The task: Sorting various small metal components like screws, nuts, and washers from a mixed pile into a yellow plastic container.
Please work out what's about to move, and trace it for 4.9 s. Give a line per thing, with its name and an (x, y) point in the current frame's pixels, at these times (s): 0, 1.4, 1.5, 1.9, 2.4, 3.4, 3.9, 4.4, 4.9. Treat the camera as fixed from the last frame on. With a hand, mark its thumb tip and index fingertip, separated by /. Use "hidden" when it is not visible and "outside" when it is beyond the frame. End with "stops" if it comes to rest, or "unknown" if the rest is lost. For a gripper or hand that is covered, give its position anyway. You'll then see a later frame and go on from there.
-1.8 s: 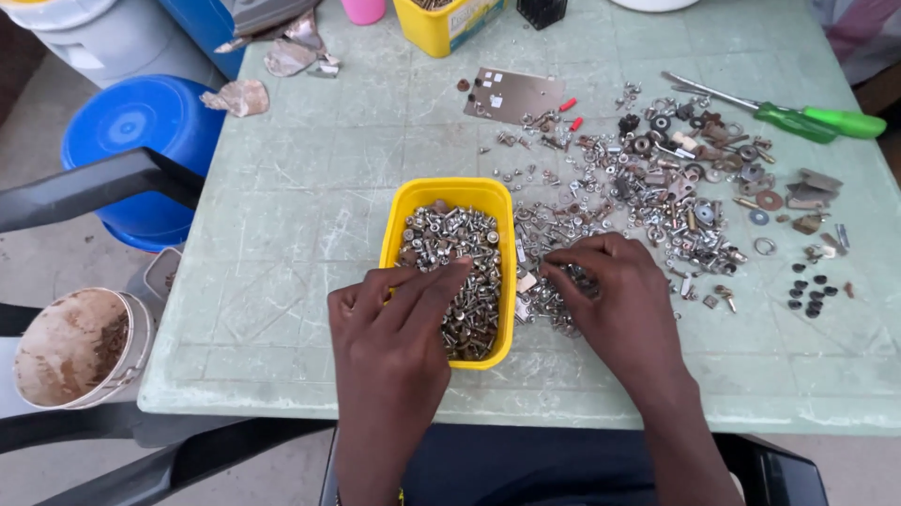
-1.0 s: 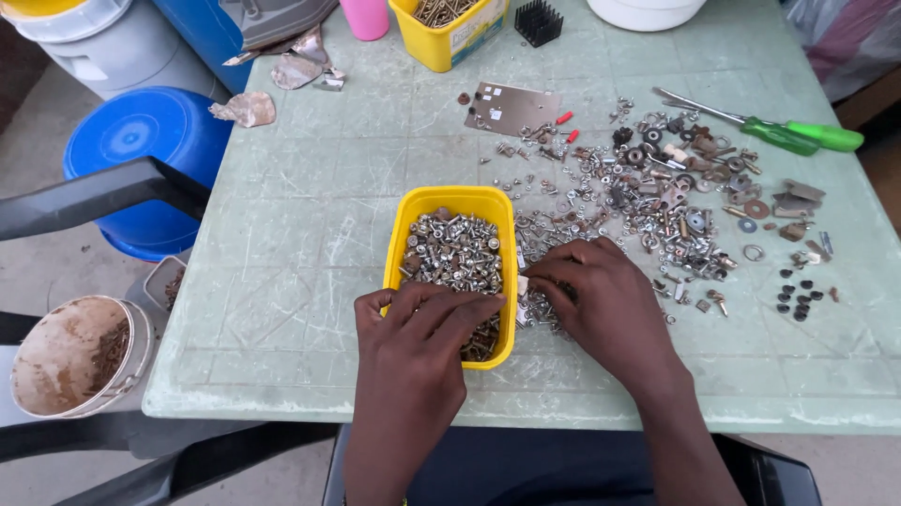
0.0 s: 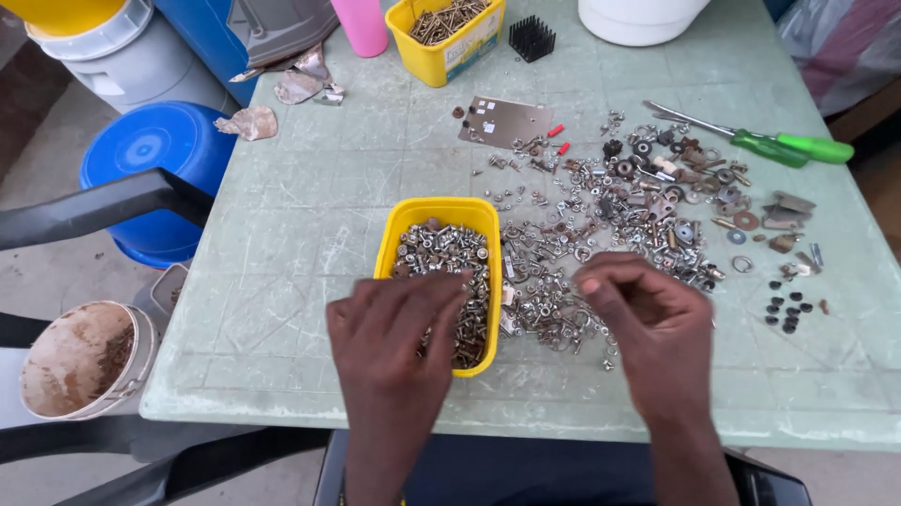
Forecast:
small beige rectangular piece: hidden hidden hidden hidden hidden (672, 303) (851, 283) (850, 291) (848, 299)
left hand: (470, 291)/(471, 283) (543, 339)/(537, 338) (558, 346)/(548, 345) (576, 369)/(565, 351) (503, 338)/(522, 337) (561, 329)/(582, 323) (572, 329)/(598, 328) (544, 313)/(571, 311) (489, 324)/(509, 314)
right hand: (580, 286)/(576, 280) (559, 346)/(552, 323) (553, 360)/(549, 341) (581, 356)/(570, 338) (568, 302)/(562, 282) (685, 309)/(687, 293) (886, 286)/(874, 270) (790, 292)/(774, 272) (524, 296)/(522, 283)

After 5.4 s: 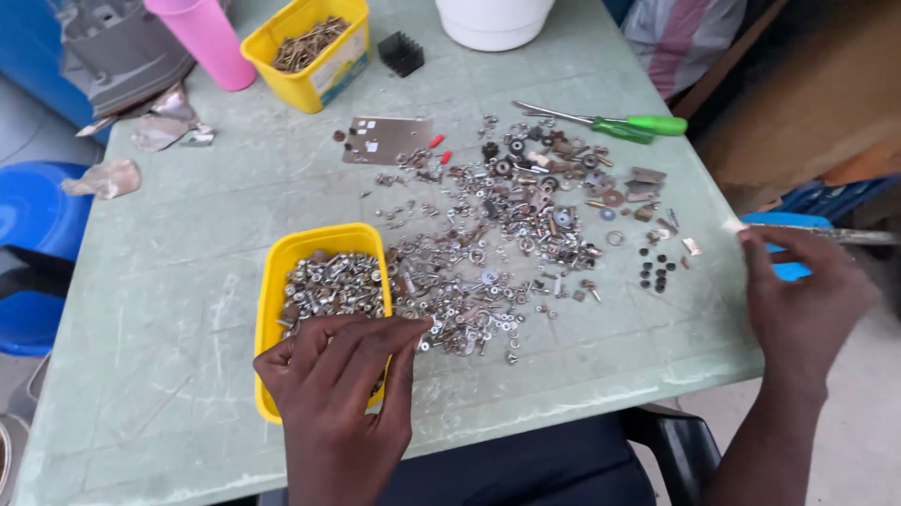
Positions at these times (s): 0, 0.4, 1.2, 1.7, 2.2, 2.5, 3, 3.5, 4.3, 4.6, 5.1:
small white rectangular piece: (734, 225) (707, 236) stops
gray triangular metal plate: (394, 332) (394, 332) (394, 332) hidden hidden hidden (693, 177) (653, 186) stops
left hand: (408, 330)/(425, 325) (399, 329)/(417, 323) (355, 346)/(387, 329) (386, 340)/(411, 324) (398, 347)/(427, 333) (415, 343)/(444, 331) (407, 349)/(444, 334) (373, 339)/(413, 321) (375, 348)/(409, 323) (386, 335)/(421, 314) (450, 335)/(444, 305)
right hand: (751, 236)/(752, 227) (717, 251)/(713, 223) (442, 314)/(433, 307) (418, 340)/(407, 310) (463, 312)/(460, 302) (691, 169)/(683, 157) (722, 180)/(691, 157) (525, 309)/(515, 290) (452, 330)/(437, 301) (453, 306)/(447, 298) (458, 325)/(453, 321)

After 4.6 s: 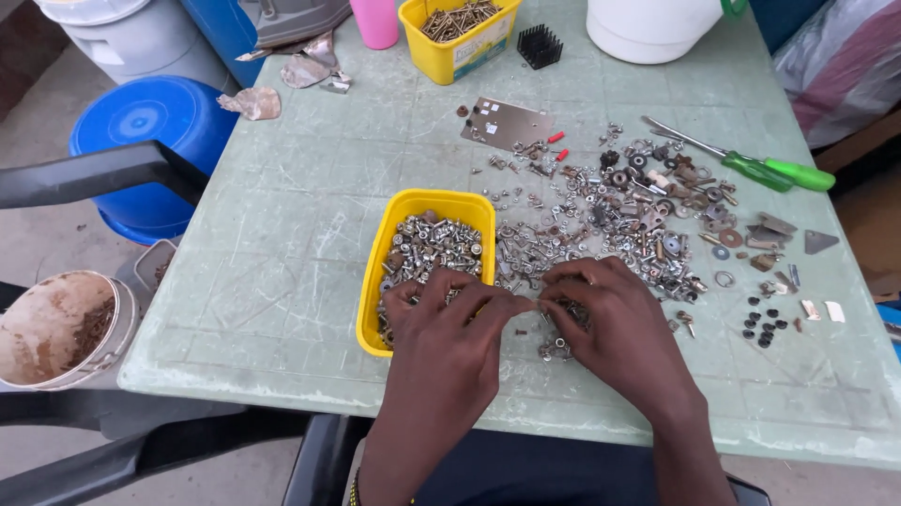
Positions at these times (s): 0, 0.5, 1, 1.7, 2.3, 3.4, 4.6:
silver flat washer: hidden hidden (454, 273) (441, 269) (431, 265) stops
large brownish metal washer: hidden hidden hidden (534, 364) (554, 327) hidden (462, 265)
left hand: (491, 314)/(532, 303) (552, 332)/(555, 302) (475, 279)/(457, 261) (415, 288)/(465, 243) (489, 317)/(523, 298) (405, 280)/(439, 249) (475, 298)/(490, 288)
right hand: (547, 307)/(541, 297) (557, 325)/(551, 320) (571, 355)/(564, 324) (561, 368)/(546, 342) (543, 339)/(555, 329) (573, 332)/(565, 309) (515, 364)/(516, 340)

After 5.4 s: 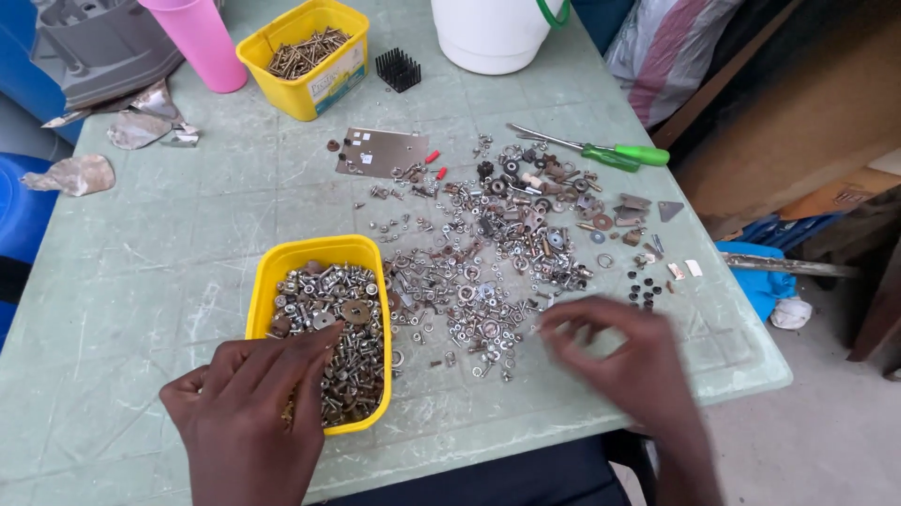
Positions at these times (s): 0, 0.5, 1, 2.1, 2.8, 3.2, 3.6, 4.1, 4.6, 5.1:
left hand: (312, 347)/(341, 326) (321, 352)/(328, 330) (318, 378)/(371, 354) (468, 443)/(449, 389) (449, 426)/(441, 368) (495, 365)/(459, 304) (494, 337)/(462, 272) (486, 323)/(442, 268) (478, 313)/(440, 265) (478, 310)/(448, 266)
right hand: (549, 338)/(544, 322) (666, 238)/(670, 233) (586, 275)/(577, 257) (413, 375)/(402, 338) (458, 344)/(447, 331) (492, 366)/(465, 317) (499, 338)/(476, 290) (507, 329)/(494, 281) (499, 343)/(484, 294) (501, 346)/(485, 296)

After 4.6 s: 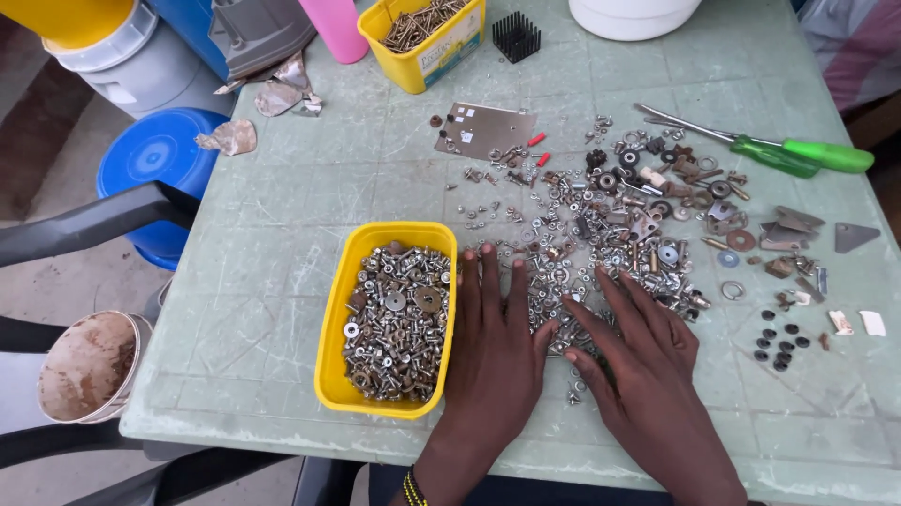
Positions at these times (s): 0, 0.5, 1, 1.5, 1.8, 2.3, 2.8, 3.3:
left hand: (555, 321)/(521, 261) (556, 317)/(529, 265) (573, 299)/(511, 246) (568, 310)/(522, 256) (574, 315)/(517, 261) (544, 337)/(532, 283) (525, 401)/(537, 389) (572, 439)/(582, 430)
right hand: (572, 359)/(565, 302) (573, 363)/(566, 305) (577, 363)/(584, 298) (581, 361)/(579, 298) (586, 355)/(578, 300) (589, 353)/(580, 304) (513, 270)/(457, 250) (480, 259)/(461, 263)

